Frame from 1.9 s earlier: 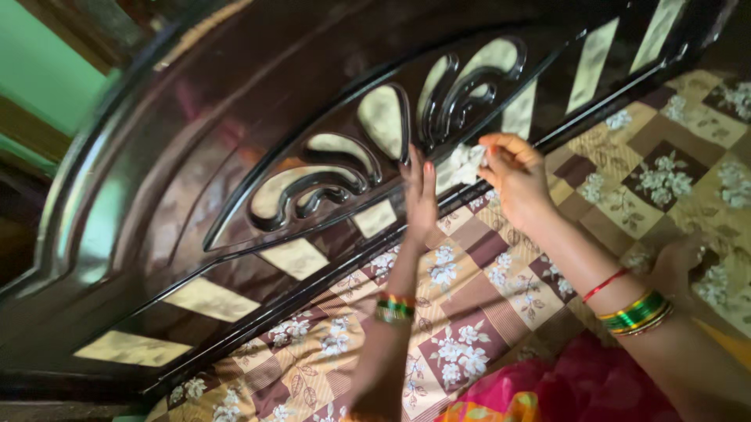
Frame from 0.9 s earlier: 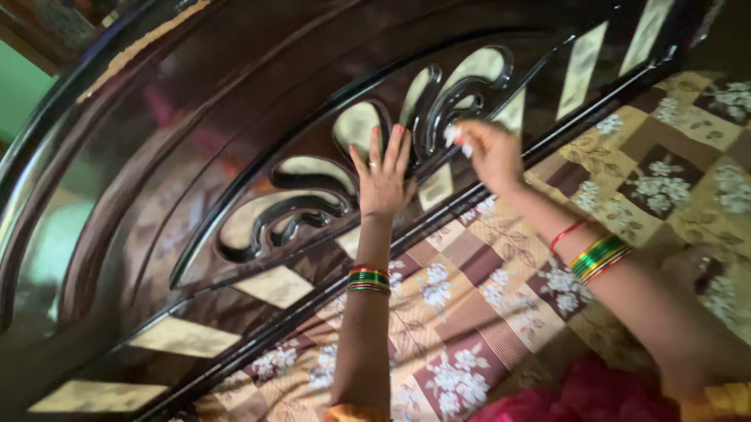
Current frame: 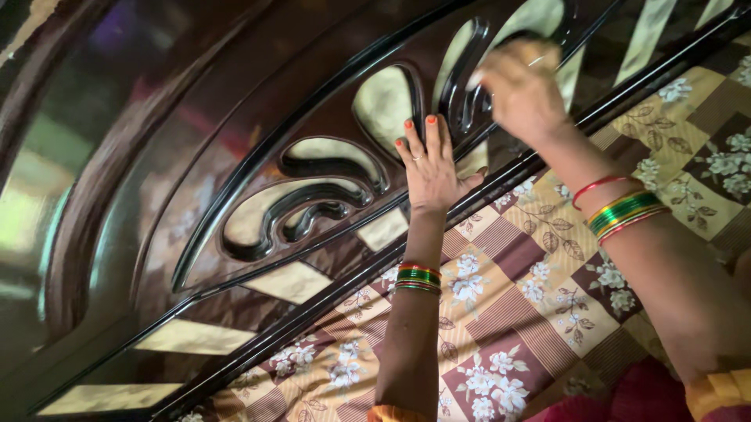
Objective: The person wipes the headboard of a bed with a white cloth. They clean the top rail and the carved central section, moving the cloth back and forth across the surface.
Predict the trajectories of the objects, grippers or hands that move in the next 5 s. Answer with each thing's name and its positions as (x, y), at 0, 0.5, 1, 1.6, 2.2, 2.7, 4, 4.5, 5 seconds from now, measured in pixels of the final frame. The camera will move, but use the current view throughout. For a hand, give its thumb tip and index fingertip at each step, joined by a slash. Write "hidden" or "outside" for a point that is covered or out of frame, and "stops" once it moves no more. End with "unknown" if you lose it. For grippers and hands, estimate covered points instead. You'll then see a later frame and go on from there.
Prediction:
white cloth: (475, 79) (490, 69) (479, 114) (465, 125) (505, 47) (553, 14) (537, 41) (515, 77) (516, 76)
left hand: (483, 174)/(437, 119) (486, 179)/(438, 122) (490, 191)/(446, 125) (484, 206)/(444, 127) (485, 205)/(441, 130) (487, 204)/(441, 132) (486, 209)/(443, 132) stops
right hand: (501, 82)/(490, 70) (488, 109)/(474, 86) (475, 141)/(467, 127) (468, 131)/(467, 122) (505, 40)/(507, 38) outside/(587, 12) (539, 57)/(536, 37) (527, 88)/(525, 76) (531, 89)/(515, 83)

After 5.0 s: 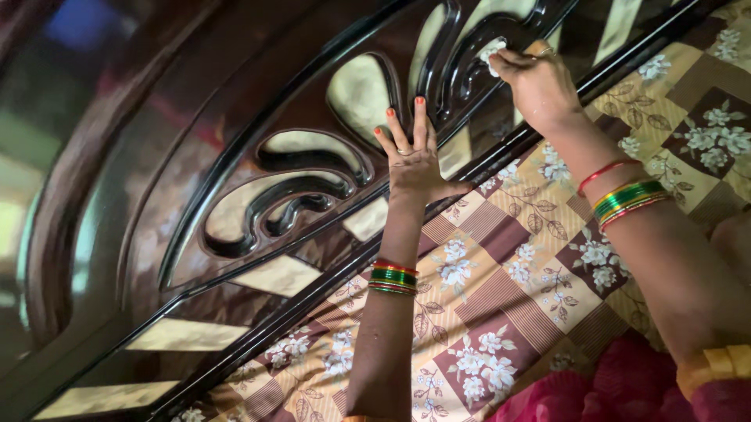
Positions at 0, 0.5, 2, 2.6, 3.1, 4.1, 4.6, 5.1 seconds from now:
white cloth: (493, 53) (505, 48) (476, 63) (462, 94) (486, 55) (479, 67) (479, 85) (556, 201)
right hand: (509, 66)/(493, 60) (504, 55)/(509, 55) (475, 76)/(476, 62) (464, 95)/(460, 90) (499, 69)/(490, 63) (482, 90)/(476, 75) (485, 110)/(478, 109) (571, 206)/(562, 196)

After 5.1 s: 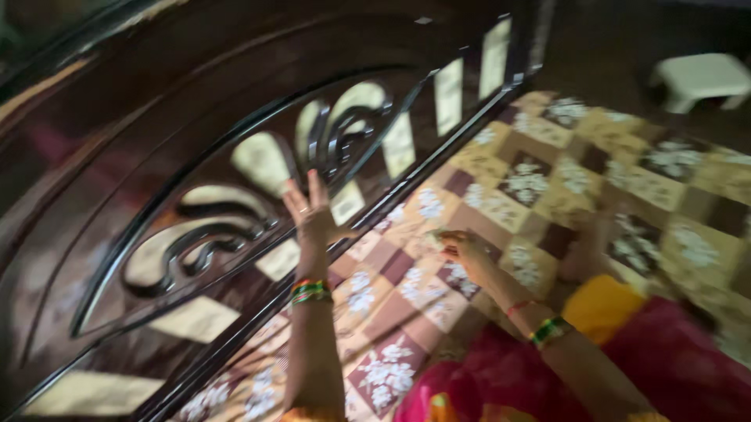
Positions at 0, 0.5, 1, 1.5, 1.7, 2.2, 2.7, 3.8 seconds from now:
white cloth: (435, 238) (380, 217) (336, 252) (333, 276) (324, 271) (222, 165) (129, 222) (142, 211)
left hand: (357, 237)/(320, 182) (376, 240)/(382, 236) (330, 262)/(325, 258) (298, 301)/(293, 294) (276, 305)/(274, 298) (147, 303)/(91, 287) (162, 291)/(105, 299) (167, 289)/(95, 300)
right hand: (445, 240)/(440, 234) (377, 230)/(384, 227) (337, 254)/(345, 260) (340, 262)/(342, 259) (330, 266)/(332, 260) (238, 189)/(231, 171) (157, 234)/(148, 218) (186, 215)/(172, 212)

